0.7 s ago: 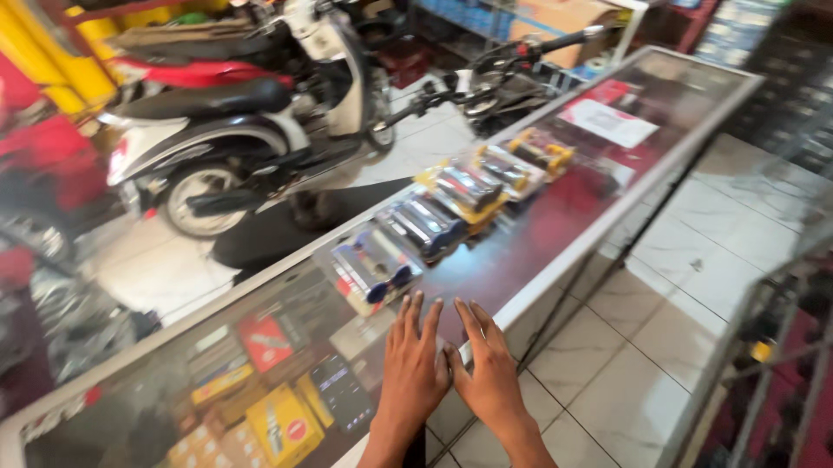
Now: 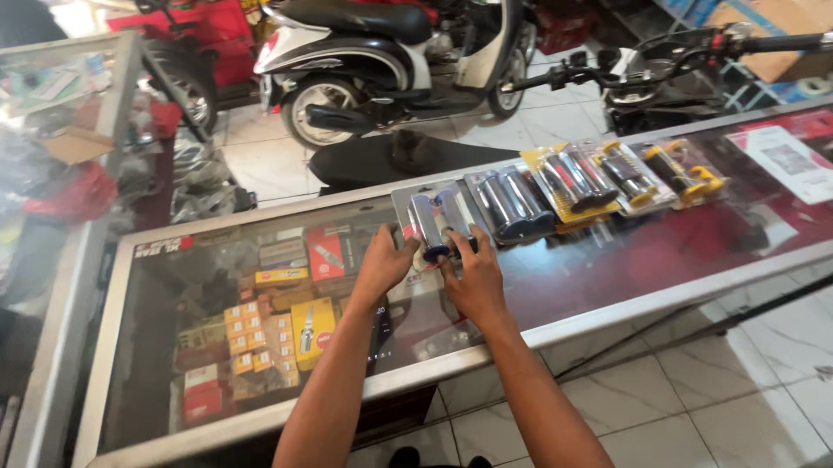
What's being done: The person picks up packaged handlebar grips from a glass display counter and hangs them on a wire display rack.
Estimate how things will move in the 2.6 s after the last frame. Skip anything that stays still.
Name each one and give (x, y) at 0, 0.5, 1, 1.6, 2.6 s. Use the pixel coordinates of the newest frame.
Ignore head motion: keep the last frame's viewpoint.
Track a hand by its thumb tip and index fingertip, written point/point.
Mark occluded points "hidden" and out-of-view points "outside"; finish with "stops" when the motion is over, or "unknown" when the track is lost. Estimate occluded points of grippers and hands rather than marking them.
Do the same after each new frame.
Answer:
packaged blue and black handlebar grips: (439, 224) (412, 232) (406, 226) (471, 280) outside
left hand: (416, 236)/(396, 225) (395, 219)/(374, 223) (393, 227)/(369, 196) (461, 249)/(455, 247) outside/(727, 459)
right hand: (441, 259)/(450, 229) (420, 273)/(418, 253) (431, 266)/(444, 240) (465, 312)/(510, 267) outside

